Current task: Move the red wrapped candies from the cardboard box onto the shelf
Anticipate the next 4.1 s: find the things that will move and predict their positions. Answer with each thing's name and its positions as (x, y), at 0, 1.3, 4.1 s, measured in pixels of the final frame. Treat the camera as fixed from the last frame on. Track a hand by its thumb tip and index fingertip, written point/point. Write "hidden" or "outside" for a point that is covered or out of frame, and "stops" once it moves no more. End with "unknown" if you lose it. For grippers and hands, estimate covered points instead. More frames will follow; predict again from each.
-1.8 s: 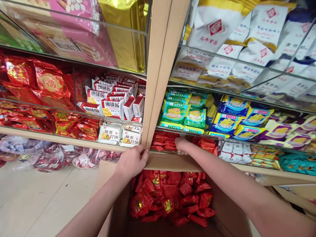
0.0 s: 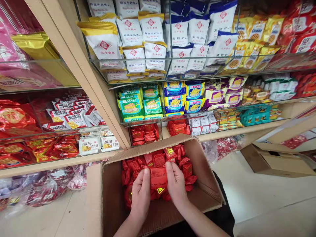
red wrapped candy: (158, 178) (154, 194) hidden
left hand: (149, 171)/(155, 174) (150, 175)/(169, 190) (119, 149)/(121, 152)
right hand: (167, 165)/(165, 174) (157, 186)/(152, 181) (147, 129)/(144, 128)

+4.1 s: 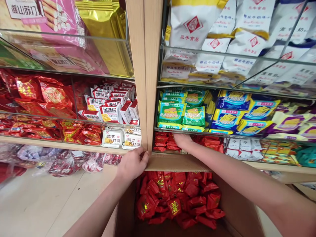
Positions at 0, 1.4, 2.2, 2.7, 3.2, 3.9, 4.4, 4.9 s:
red wrapped candy: hidden (183, 215) (189, 216) (191, 222) (189, 224) (183, 142) hidden hidden
left hand: (147, 153)/(146, 155) (165, 195)/(168, 180) (186, 201)/(185, 206) (181, 202)/(181, 215) (180, 199)/(183, 212) (148, 159)/(145, 163) (146, 160)/(144, 164) (144, 159)/(142, 164)
right hand: (175, 134)/(171, 132) (187, 213)/(184, 197) (196, 200)/(192, 209) (203, 203)/(199, 215) outside/(193, 216) (186, 143)/(181, 141) (175, 138)/(176, 136) (174, 139)/(178, 138)

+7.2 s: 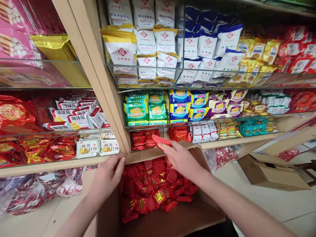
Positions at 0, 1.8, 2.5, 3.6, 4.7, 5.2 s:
red wrapped candy: (159, 197) (159, 197) (159, 197) (156, 194) (157, 189) (152, 142)
left hand: (126, 162)/(127, 160) (148, 145)/(152, 138) (146, 143)/(151, 138) (148, 200)/(146, 186) (152, 185)/(154, 196) (120, 153)/(121, 154)
right hand: (167, 155)/(158, 148) (155, 136)/(157, 136) (154, 155)/(150, 152) (157, 203)/(157, 192) (163, 182)/(162, 181) (156, 143)/(155, 140)

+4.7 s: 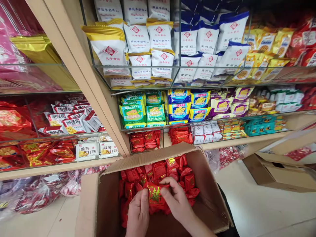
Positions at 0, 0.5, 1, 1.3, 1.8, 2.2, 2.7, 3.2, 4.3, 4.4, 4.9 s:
red wrapped candy: (155, 196) (151, 145) hidden hidden hidden hidden hidden hidden hidden hidden hidden
left hand: (150, 193)/(152, 204) (117, 158)/(118, 158) (117, 161)/(117, 167) (117, 162)/(118, 167) (117, 162)/(117, 168) (117, 162)/(117, 167) (117, 162)/(117, 167) (116, 162)/(116, 168) (117, 160)/(117, 163) (116, 161)/(117, 160) (155, 188)/(159, 186)
right hand: (161, 189)/(160, 187) (155, 146)/(153, 143) (151, 140)/(151, 138) (149, 143)/(148, 137) (147, 144)/(145, 139) (148, 142)/(144, 135) (151, 142)/(145, 133) (148, 142)/(146, 136) (155, 197)/(153, 191) (156, 195)/(153, 190) (168, 181)/(163, 186)

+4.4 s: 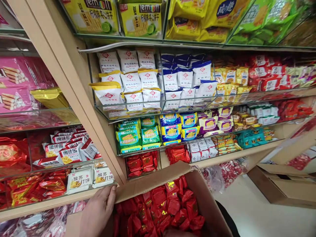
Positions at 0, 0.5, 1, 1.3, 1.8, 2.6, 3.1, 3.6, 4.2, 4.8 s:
red wrapped candy: hidden (163, 232) outside (155, 235) (147, 169) hidden hidden hidden hidden hidden
left hand: (114, 190)/(114, 189) (155, 221)/(159, 218) (155, 225)/outside (141, 223)/(145, 230) (113, 186)/(112, 195) (112, 190)/(113, 194) (111, 190)/(112, 196) (111, 189)/(112, 194) (112, 188)/(113, 191) (149, 219)/(149, 235)
right hand: (157, 231)/(154, 223) (168, 211)/(163, 218) (168, 211)/(165, 226) outside/(154, 227) (154, 171)/(149, 167) (138, 170)/(139, 164) (135, 169)/(138, 166) outside outside (165, 217)/(161, 225)

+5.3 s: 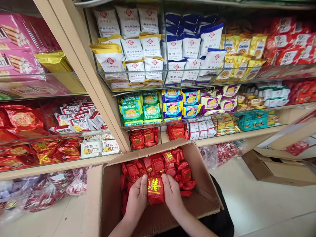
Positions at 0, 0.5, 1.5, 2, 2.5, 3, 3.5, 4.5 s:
red wrapped candy: (155, 189) (156, 203) (154, 207) (166, 157) (153, 137) (154, 140) (150, 138) hidden
left hand: (150, 177)/(151, 187) (150, 192)/(152, 203) (145, 196)/(149, 197) (122, 155)/(124, 153) (121, 151)/(123, 153) (121, 151)/(121, 156) (121, 151)/(121, 157) (122, 149)/(123, 152)
right hand: (164, 175)/(162, 185) (165, 185)/(161, 196) (160, 192)/(162, 203) (169, 160)/(167, 152) (154, 139)/(155, 136) (156, 139)/(157, 140) (150, 145)/(155, 143) (159, 159)/(157, 156)

